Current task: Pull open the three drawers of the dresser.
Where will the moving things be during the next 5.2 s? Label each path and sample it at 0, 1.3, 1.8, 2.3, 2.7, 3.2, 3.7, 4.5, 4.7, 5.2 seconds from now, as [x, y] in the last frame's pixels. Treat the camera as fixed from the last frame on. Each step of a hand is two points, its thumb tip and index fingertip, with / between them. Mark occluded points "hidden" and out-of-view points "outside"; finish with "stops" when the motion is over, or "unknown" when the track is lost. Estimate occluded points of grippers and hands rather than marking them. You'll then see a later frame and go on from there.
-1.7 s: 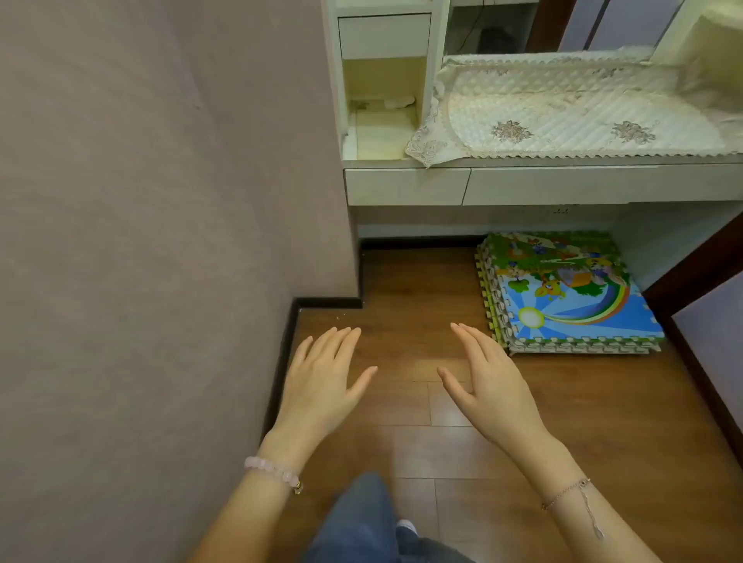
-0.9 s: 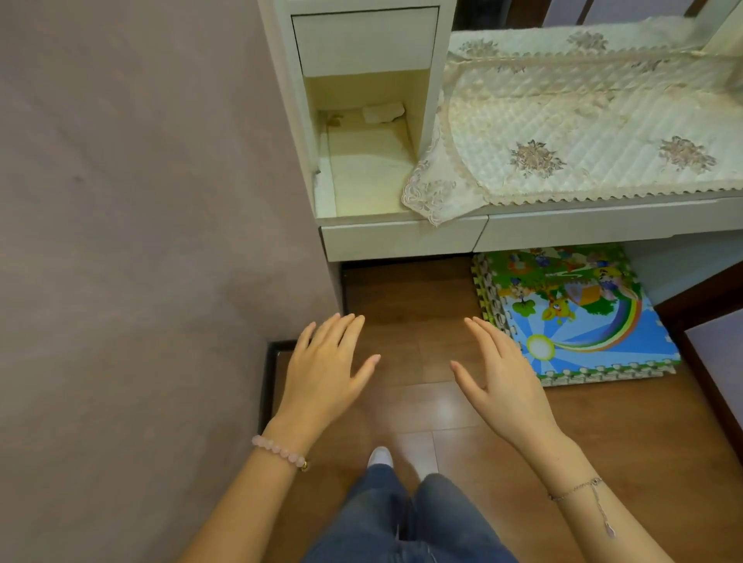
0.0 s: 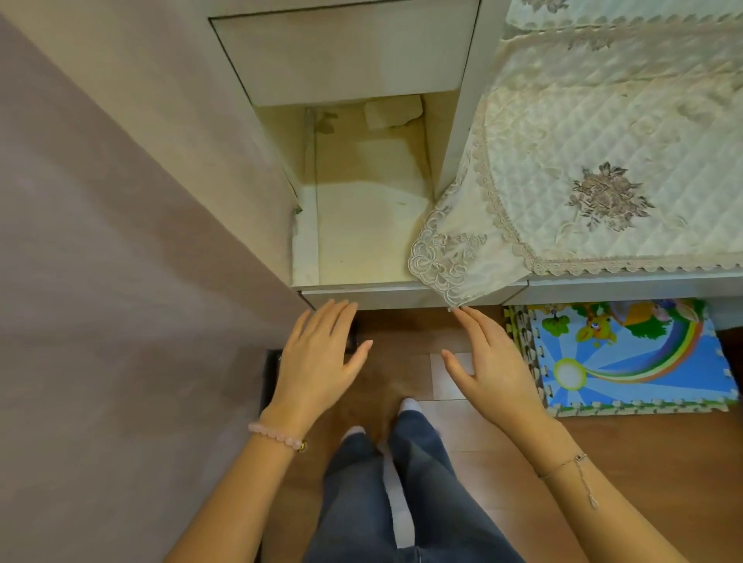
small cream wooden drawer: [395, 298] [405, 297] [421, 323] [419, 367] [418, 376] stops
left hand: [366, 340]/[351, 302] [352, 310]/[358, 275] [346, 323]/[355, 285] [348, 327]/[354, 286] [351, 375]/[358, 332] [330, 440]/[332, 392] [304, 475]/[302, 414] [396, 450]/[405, 392] [441, 439]/[447, 382] [603, 386]/[594, 337]
right hand: [444, 350]/[457, 307] [429, 314]/[406, 306] [441, 367]/[408, 349] [447, 435]/[412, 412] [450, 462]/[418, 436] [432, 475]/[460, 443] [411, 500]/[449, 448] [486, 478]/[539, 438] [533, 465]/[587, 430] [690, 400]/[722, 363]

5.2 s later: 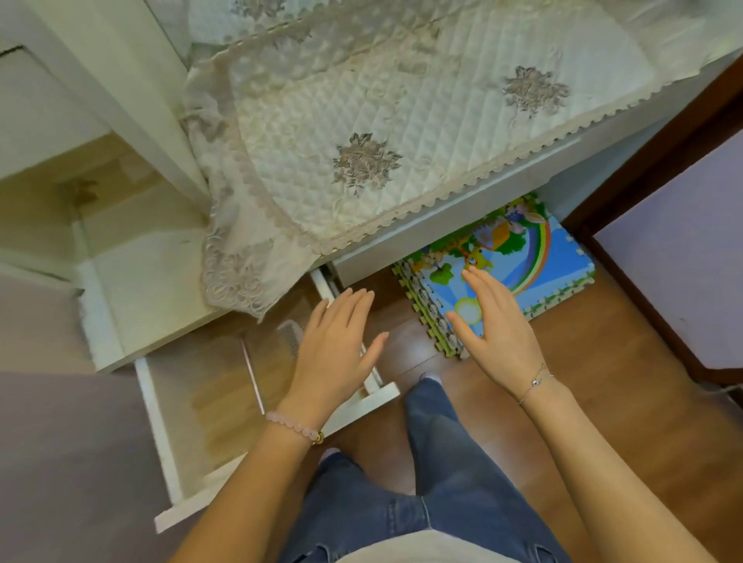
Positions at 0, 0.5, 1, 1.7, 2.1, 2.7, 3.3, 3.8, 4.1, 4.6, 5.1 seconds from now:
wide cream wooden drawer: [453, 215] [453, 215] [453, 215] [473, 216] [486, 239] [495, 265] [476, 261] stops
left hand: [385, 331]/[369, 291] [403, 263]/[389, 233] [391, 243]/[390, 204] [387, 246]/[382, 205] [385, 258]/[383, 216] [389, 263]/[388, 225] [416, 280]/[413, 246] [435, 289]/[430, 251] [471, 288]/[464, 247] [634, 286]/[614, 244] [726, 257]/[703, 220]
right hand: [447, 310]/[462, 268] [453, 268]/[459, 240] [442, 250]/[421, 256] [443, 254]/[415, 256] [472, 294]/[437, 292] [506, 340]/[466, 335] [534, 321]/[535, 317] [524, 292]/[552, 256] [558, 289]/[589, 248] [715, 290]/[742, 243] outside

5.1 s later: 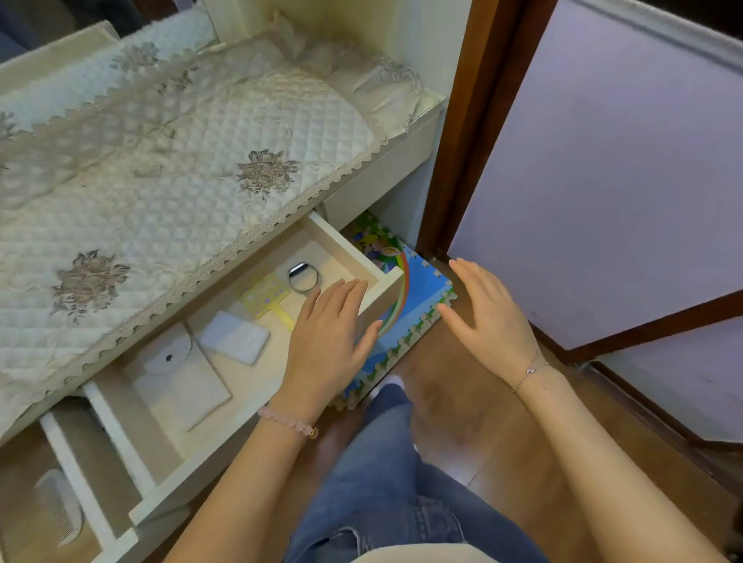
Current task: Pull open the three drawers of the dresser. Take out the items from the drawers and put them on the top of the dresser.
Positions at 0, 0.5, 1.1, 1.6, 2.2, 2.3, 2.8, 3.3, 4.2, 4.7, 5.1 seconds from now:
small cream wooden drawer: [381, 176] [381, 176] [381, 176] [381, 176] [402, 177] [406, 182] [425, 197] [430, 204] [423, 195] stops
left hand: [376, 319]/[361, 285] [383, 224]/[369, 200] [361, 177]/[345, 161] [359, 168]/[346, 155] [364, 178]/[348, 158] [365, 184]/[349, 160] [370, 192]/[352, 163] [371, 192]/[354, 162] [390, 211]/[371, 186] [399, 201]/[376, 185] [423, 183]/[401, 180]
right hand: [438, 301]/[450, 258] [428, 211]/[436, 182] [403, 179]/[406, 159] [395, 186]/[382, 199] [410, 195]/[382, 210] [418, 203]/[390, 218] [461, 233]/[429, 247] [474, 236]/[442, 252] [436, 196]/[442, 168] [437, 171]/[431, 148] [447, 157]/[437, 144]

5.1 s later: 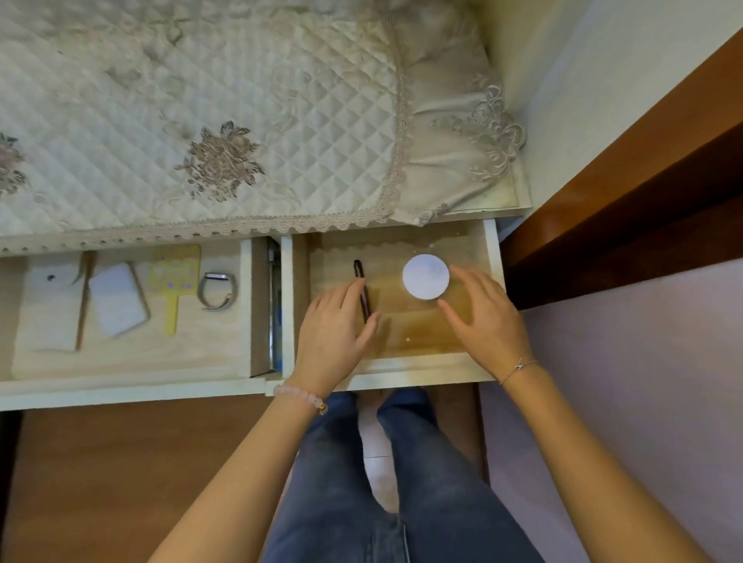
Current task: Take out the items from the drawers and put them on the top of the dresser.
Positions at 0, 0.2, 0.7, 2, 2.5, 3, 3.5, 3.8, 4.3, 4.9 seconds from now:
black cosmetic pen: [362, 290] [362, 290] [362, 286] [312, 160] [314, 129] [314, 144] stops
round white jar: [425, 277] [425, 277] [423, 276] [388, 173] [371, 128] stops
left hand: [377, 311]/[363, 281] [382, 299]/[366, 280] [372, 298]/[353, 292] [312, 185]/[312, 176] [312, 147]/[311, 145] [315, 160]/[301, 149] [329, 277]/[309, 241] [342, 335]/[321, 297] [327, 367]/[300, 331] [178, 415]/[155, 384]
right hand: [441, 298]/[451, 267] [436, 297]/[445, 265] [412, 294]/[437, 254] [401, 171]/[412, 149] [385, 131]/[398, 121] [391, 144]/[413, 121] [392, 272]/[414, 224] [398, 326]/[416, 277] [380, 353]/[390, 305] [249, 396]/[260, 347]

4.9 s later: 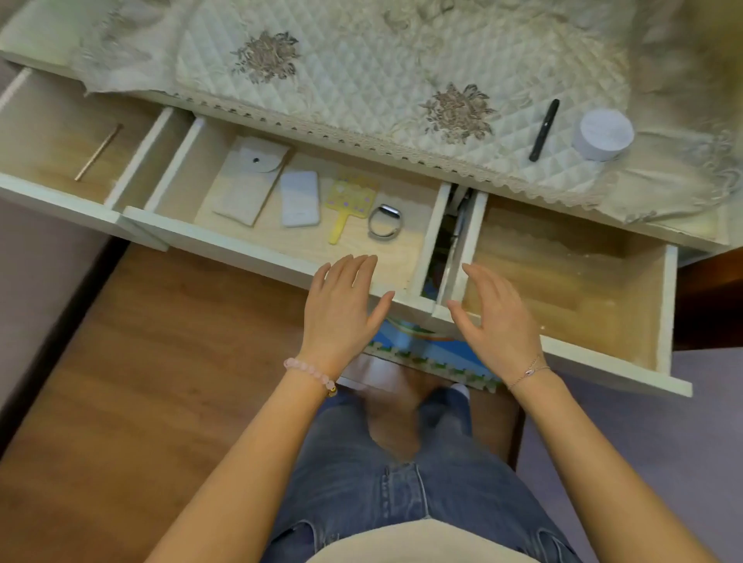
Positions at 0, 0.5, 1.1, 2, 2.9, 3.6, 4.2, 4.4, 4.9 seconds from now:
yellow hand mirror: [349, 200] [349, 200] [349, 200] [349, 197] [355, 201] [341, 154] [425, 79] [439, 80] [441, 87]
smartwatch with gray band: [385, 222] [385, 222] [385, 222] [382, 229] [386, 217] [407, 184] [483, 115] [491, 117] [489, 112]
left hand: [387, 291]/[369, 261] [291, 258]/[282, 230] [322, 215]/[317, 199] [336, 223]/[334, 202] [347, 233]/[346, 221] [324, 192]/[324, 184] [407, 115]/[405, 104] [423, 111]/[420, 105] [422, 115]/[422, 110]
right hand: [450, 300]/[465, 266] [358, 267]/[379, 238] [374, 229]/[391, 213] [390, 235]/[396, 236] [389, 222]/[398, 222] [409, 186]/[421, 189] [484, 116]/[494, 123] [494, 116]/[503, 124] [493, 120]/[499, 124]

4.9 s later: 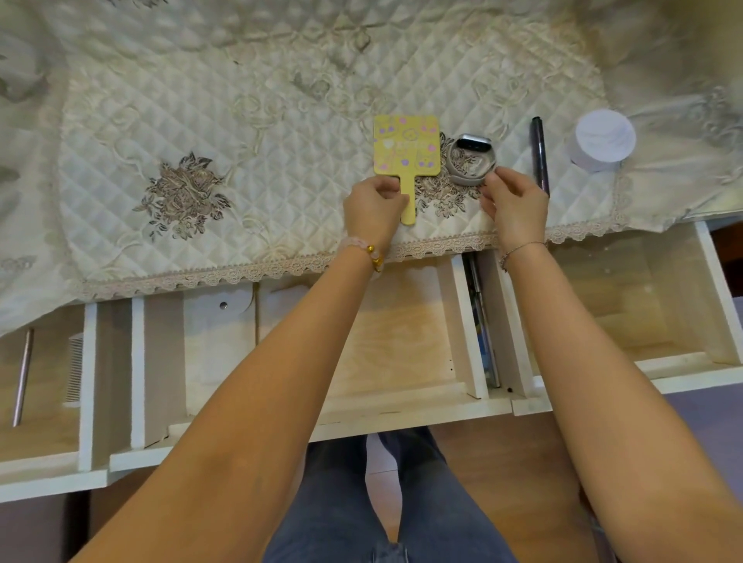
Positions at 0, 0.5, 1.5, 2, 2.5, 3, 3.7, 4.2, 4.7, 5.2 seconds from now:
white power bank: [274, 302] [274, 302] [274, 302] [283, 321] [284, 323] [291, 339] [332, 348] [343, 257] [315, 162] [318, 164]
cream snap-button pouch: [221, 329] [221, 329] [221, 329] [230, 334] [235, 334] [227, 345] [237, 367] [235, 252] [243, 168] [254, 169]
left hand: [404, 199]/[399, 189] [374, 282]/[358, 250] [238, 356]/[209, 331] [243, 353]/[210, 324] [238, 350]/[213, 339] [221, 365]/[205, 349] [230, 386]/[205, 373] [228, 278]/[204, 258] [231, 187]/[216, 169] [245, 186]/[234, 171]
right hand: [487, 176]/[490, 171] [436, 275]/[460, 237] [297, 350]/[318, 308] [278, 345]/[319, 309] [286, 338]/[317, 326] [307, 349]/[317, 330] [349, 355]/[358, 332] [355, 275]/[370, 252] [331, 182]/[345, 167] [341, 180]/[349, 168]

